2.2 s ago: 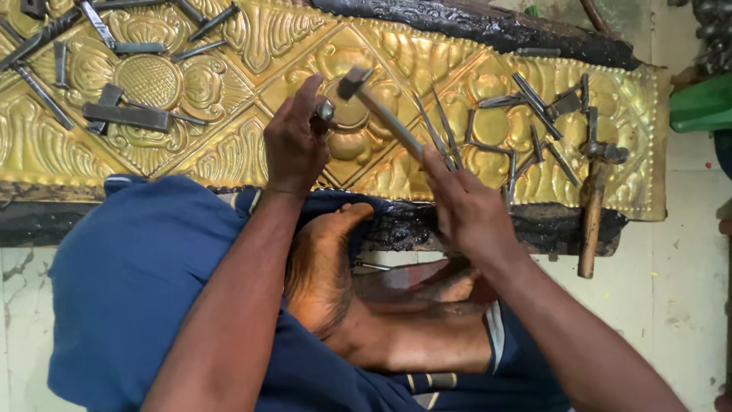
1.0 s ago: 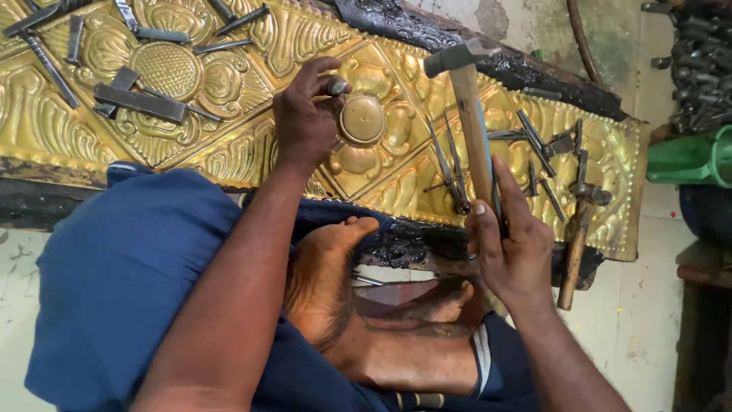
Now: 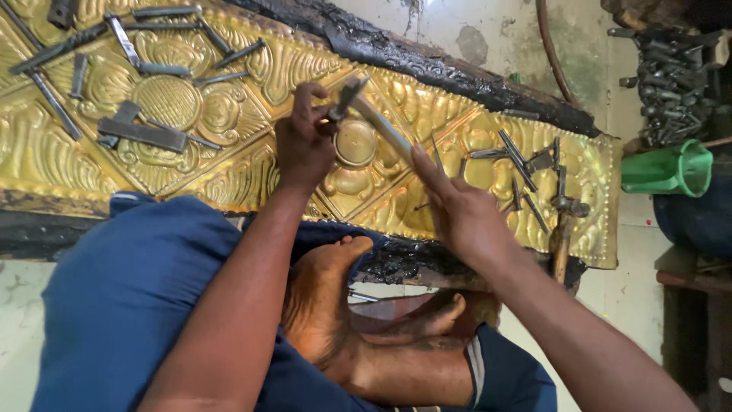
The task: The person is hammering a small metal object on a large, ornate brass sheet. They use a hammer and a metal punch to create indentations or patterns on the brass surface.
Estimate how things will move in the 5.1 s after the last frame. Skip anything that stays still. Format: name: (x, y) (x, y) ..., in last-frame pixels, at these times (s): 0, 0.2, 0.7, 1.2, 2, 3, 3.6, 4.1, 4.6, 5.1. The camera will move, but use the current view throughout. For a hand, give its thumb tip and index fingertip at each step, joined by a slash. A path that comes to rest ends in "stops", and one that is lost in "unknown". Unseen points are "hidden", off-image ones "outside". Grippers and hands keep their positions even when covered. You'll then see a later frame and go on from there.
wooden-handled hammer with small steel head: (387, 129) (537, 84) (403, 123) (409, 115) (458, 89) (457, 127) (710, 90) (637, 97) (485, 98) (480, 133)
round-headed steel punch: (333, 113) (332, 114) (339, 110) (343, 114) (363, 111) (371, 104) (356, 105) (355, 102) (355, 106) (362, 90)
left hand: (331, 121)/(335, 100) (335, 118)/(322, 89) (339, 115)/(329, 89) (350, 115)/(335, 85) (366, 114)/(357, 85) (371, 112)/(367, 73) (351, 117)/(352, 77) (356, 116)/(352, 79) (352, 116)/(354, 81) (365, 102)/(364, 68)
right hand: (444, 190)/(433, 158) (517, 150)/(546, 97) (462, 173)/(450, 148) (466, 171)/(460, 140) (490, 158)/(497, 120) (470, 188)/(487, 150) (603, 134)/(631, 92) (587, 118)/(621, 76) (483, 156)/(495, 116) (480, 195)/(501, 159)

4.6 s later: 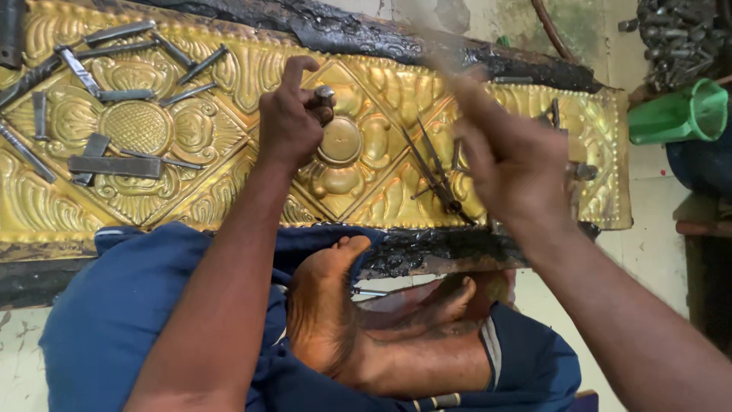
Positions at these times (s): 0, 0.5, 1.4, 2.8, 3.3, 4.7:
wooden-handled hammer with small steel head: (446, 63) (454, 100) (406, 129) (425, 140) (459, 138) (425, 171)
round-headed steel punch: (323, 95) (324, 77) (335, 100) (339, 98) (342, 102) (326, 121)
left hand: (323, 105)/(316, 69) (332, 89)/(322, 53) (326, 106)/(341, 77) (329, 105)/(343, 71) (332, 109)/(350, 74) (332, 132)/(346, 116)
right hand: (456, 127)/(460, 82) (464, 168)/(481, 124) (445, 180)/(452, 134) (463, 176)/(473, 144) (451, 196)/(455, 176) (424, 230)/(435, 205)

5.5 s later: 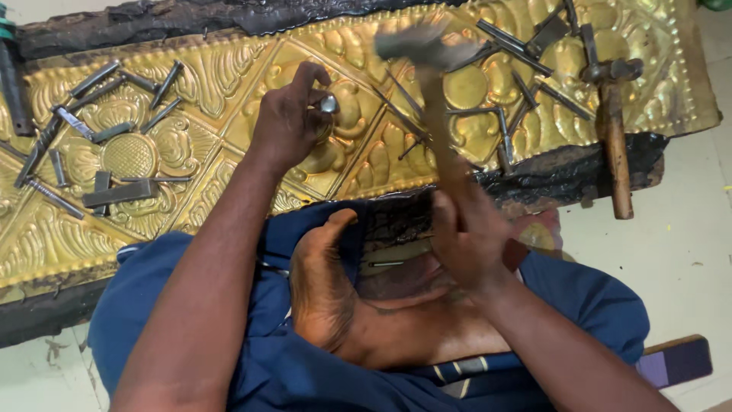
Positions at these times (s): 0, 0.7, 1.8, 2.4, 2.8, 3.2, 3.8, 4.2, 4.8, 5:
wooden-handled hammer with small steel head: (437, 114) (414, 136) (398, 160) (402, 148) (397, 145) (406, 127) (422, 101) (387, 108) (427, 67) (397, 118)
round-headed steel punch: (326, 104) (334, 112) hidden (200, 82) stops
flat blue-grey steel chisel: (112, 133) (112, 133) (112, 133) (117, 115) (120, 103) (116, 101) (119, 100) (96, 194) (113, 88) (123, 91)
left hand: (322, 111)/(321, 81) (329, 124)/(332, 84) (222, 96)/(215, 50) (133, 120)/(116, 92) (136, 106)/(122, 96) (138, 101)/(121, 96) (132, 105)/(127, 90) (106, 196)/(98, 176) (111, 90)/(98, 78) (126, 96)/(111, 83)
right hand: (431, 192)/(435, 161) (426, 202)/(436, 166) (400, 217)/(419, 173) (398, 199)/(419, 150) (399, 200)/(418, 149) (411, 188)/(429, 135) (457, 135)/(454, 107) (454, 130)/(428, 90) (436, 122)/(448, 103) (402, 158)/(411, 137)

